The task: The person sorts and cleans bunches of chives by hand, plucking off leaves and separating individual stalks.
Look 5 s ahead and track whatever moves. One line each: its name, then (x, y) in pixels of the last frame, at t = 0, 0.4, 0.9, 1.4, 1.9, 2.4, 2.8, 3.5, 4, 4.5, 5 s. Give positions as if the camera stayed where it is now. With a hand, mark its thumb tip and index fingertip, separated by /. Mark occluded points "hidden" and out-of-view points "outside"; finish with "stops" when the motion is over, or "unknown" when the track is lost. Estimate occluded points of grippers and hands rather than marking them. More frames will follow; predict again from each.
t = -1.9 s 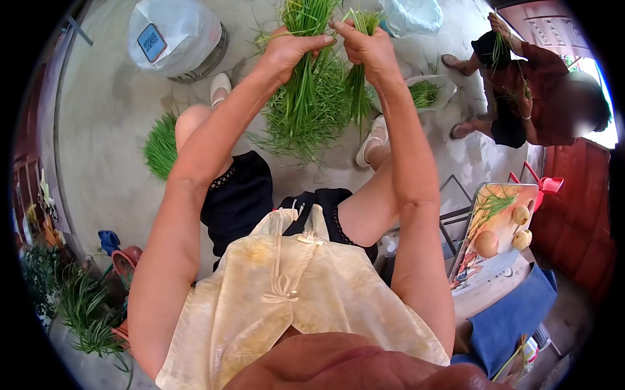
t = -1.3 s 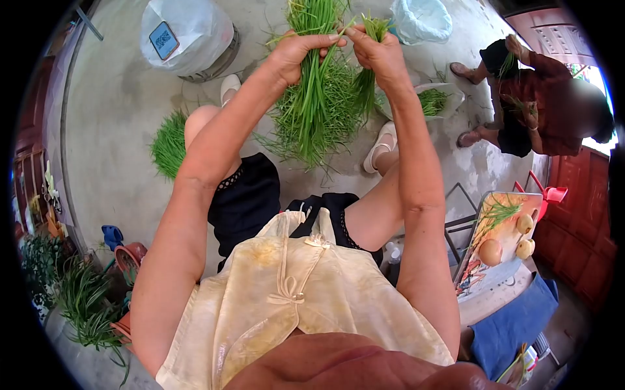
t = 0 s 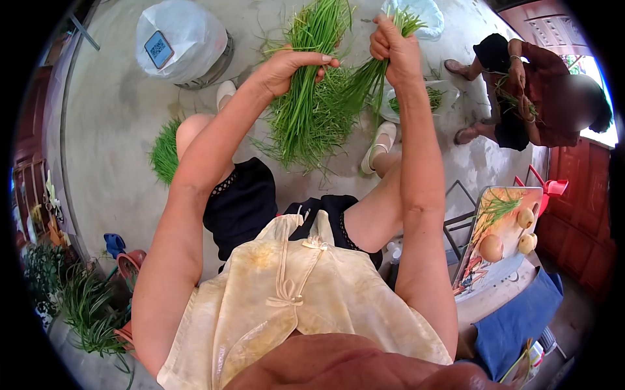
large bunch of green chives: (307, 66) (309, 71) (307, 73) (303, 68) (305, 66) (301, 69) (300, 71) (284, 62) (297, 70) (295, 66) (306, 74)
small bunch of green chives: (379, 64) (380, 64) (362, 75) (351, 79) (352, 80) (359, 82) (359, 89) (368, 85) (378, 80) (380, 63) (376, 66)
left hand: (328, 56)/(333, 55) (332, 65)/(336, 61) (332, 66)/(336, 54) (312, 32)/(318, 39) (306, 27)/(323, 34) (314, 38)/(319, 41) (323, 47)/(323, 47) (308, 43)/(307, 44) (301, 43)/(326, 35) (307, 56)/(324, 55) (331, 70)/(332, 62)
right hand: (382, 18)/(378, 24) (375, 18)/(374, 21) (328, 47)/(331, 49) (316, 62)/(319, 58) (316, 54)/(323, 51) (331, 52)/(333, 54) (335, 59)/(341, 63) (365, 49)/(366, 58) (382, 34)/(385, 44) (381, 22)/(376, 26) (365, 22)/(363, 19)

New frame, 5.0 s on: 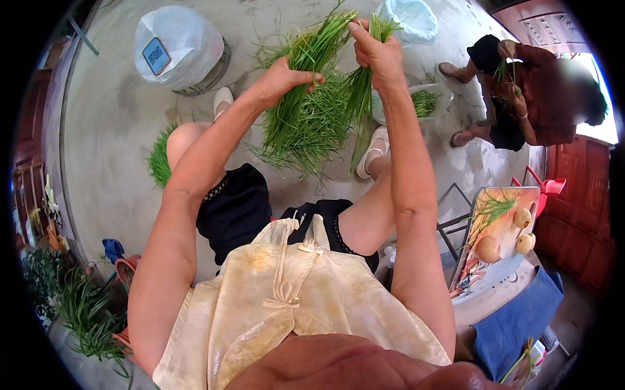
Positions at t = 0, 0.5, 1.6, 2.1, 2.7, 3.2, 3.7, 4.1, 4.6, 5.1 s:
large bunch of green chives: (298, 80) (294, 80) (267, 77) (283, 74) (299, 71) (295, 70) (294, 72) (297, 74) (297, 70) (288, 73)
small bunch of green chives: (366, 70) (367, 74) (379, 78) (358, 76) (337, 76) (374, 67) (346, 74) (352, 74) (349, 75) (378, 73)
left hand: (322, 75)/(323, 68) (317, 73)/(315, 67) (274, 52)/(278, 59) (293, 51)/(306, 49) (311, 50)/(312, 41) (309, 50)/(313, 48) (307, 49)/(312, 44) (307, 51)/(316, 50) (312, 52)/(317, 48) (306, 57)/(312, 54)
right hand: (354, 27)/(353, 24) (351, 33)/(356, 33) (365, 38)/(370, 39) (342, 40)/(346, 41) (318, 38)/(322, 42) (353, 26)/(361, 23) (327, 33)/(330, 35) (331, 36)/(337, 39) (330, 38)/(332, 43) (352, 37)/(360, 39)

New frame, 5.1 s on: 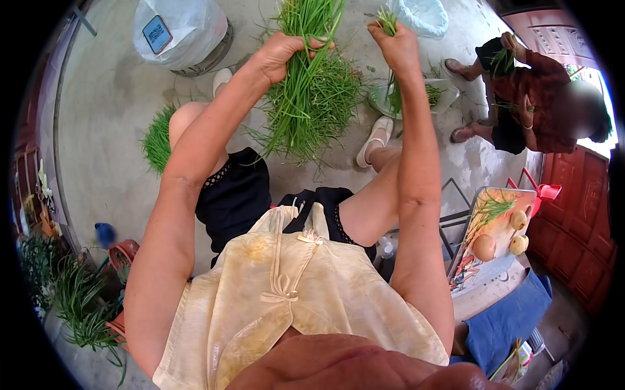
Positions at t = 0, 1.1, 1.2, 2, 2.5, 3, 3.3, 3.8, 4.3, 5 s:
large bunch of green chives: (301, 57) (288, 54) (297, 59) (248, 66) (301, 58) (294, 49) (305, 52) (302, 52) (303, 51) (303, 56)
small bunch of green chives: (393, 64) (396, 58) (393, 61) (413, 67) (353, 69) (381, 59) (360, 61) (361, 63) (357, 65) (377, 60)
left hand: (321, 41)/(327, 39) (309, 33)/(316, 41) (319, 43)/(323, 50) (258, 43)/(262, 45) (323, 37)/(321, 37) (317, 30)/(317, 30) (330, 37)/(327, 33) (323, 34)/(326, 33) (327, 35)/(328, 33) (332, 53)/(331, 47)
right hand: (369, 26)/(376, 28) (412, 22)/(408, 31) (407, 20)/(407, 30) (417, 21)/(417, 24) (340, 24)/(339, 26) (359, 23)/(360, 23) (341, 23)/(344, 23) (345, 22)/(346, 24) (340, 27)/(339, 28) (376, 11)/(379, 17)

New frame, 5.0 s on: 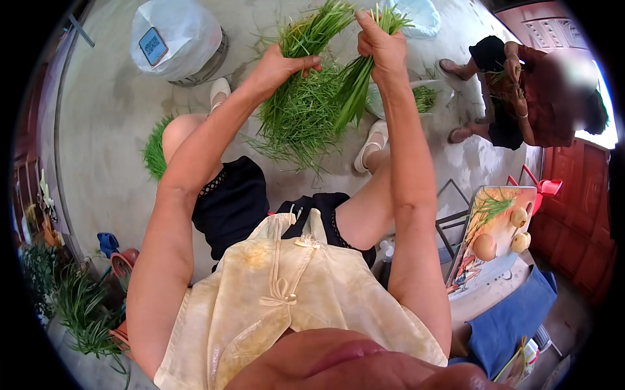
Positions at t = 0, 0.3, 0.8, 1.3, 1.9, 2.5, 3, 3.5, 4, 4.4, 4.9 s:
large bunch of green chives: (292, 64) (294, 60) (253, 67) (294, 64) (292, 63) (295, 65) (290, 65) (289, 63) (282, 67) (291, 69) (283, 65)
small bunch of green chives: (364, 64) (365, 65) (413, 71) (338, 72) (364, 67) (344, 77) (370, 72) (363, 74) (372, 69) (361, 70) (364, 73)
left hand: (320, 59)/(319, 54) (317, 59)/(317, 52) (271, 50)/(271, 52) (314, 45)/(313, 40) (310, 44)/(313, 46) (316, 47)/(318, 45) (312, 45)/(318, 49) (308, 45)/(314, 43) (306, 51)/(312, 51) (314, 55)/(322, 48) (303, 46)/(305, 49)
right hand: (361, 15)/(364, 21) (362, 17)/(367, 29) (432, 25)/(434, 38) (320, 33)/(324, 34) (337, 34)/(341, 32) (325, 42)/(324, 46) (345, 39)/(352, 41) (353, 30)/(349, 33) (384, 21)/(379, 27) (340, 32)/(343, 34) (350, 33)/(354, 37)

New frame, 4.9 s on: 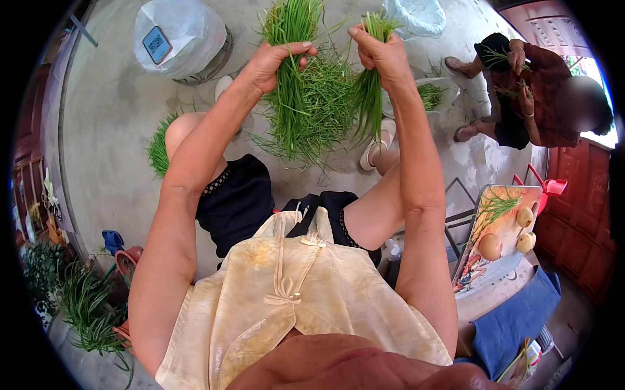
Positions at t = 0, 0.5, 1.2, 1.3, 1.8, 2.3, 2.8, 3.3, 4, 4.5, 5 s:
large bunch of green chives: (288, 62) (285, 65) (296, 65) (298, 65) (295, 64) (294, 64) (292, 60) (299, 65) (303, 68) (267, 77) (294, 67)
small bunch of green chives: (370, 70) (382, 67) (350, 75) (345, 75) (350, 73) (360, 70) (374, 67) (376, 60) (366, 63) (417, 66) (363, 75)
left hand: (308, 43)/(310, 46) (305, 45)/(307, 49) (318, 50)/(316, 46) (323, 50)/(318, 44) (317, 41)/(320, 46) (316, 42)/(322, 47) (313, 43)/(315, 41) (323, 49)/(327, 50) (323, 50)/(330, 49) (280, 49)/(279, 54) (317, 47)/(317, 45)
right hand: (355, 30)/(359, 33) (364, 24)/(367, 27) (331, 36)/(335, 39) (326, 38)/(330, 41) (328, 39)/(330, 41) (336, 38)/(337, 39) (342, 38)/(349, 38) (392, 14)/(385, 20) (351, 19)/(355, 22) (427, 20)/(429, 24) (342, 34)/(350, 43)

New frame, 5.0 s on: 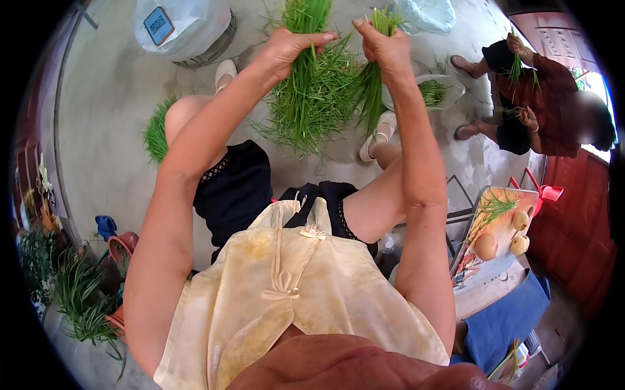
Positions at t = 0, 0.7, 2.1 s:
small bunch of green chives: (375, 66) (371, 60) (391, 57)
right hand: (357, 23)/(364, 33) (352, 19)/(355, 21) (365, 26)/(372, 25)

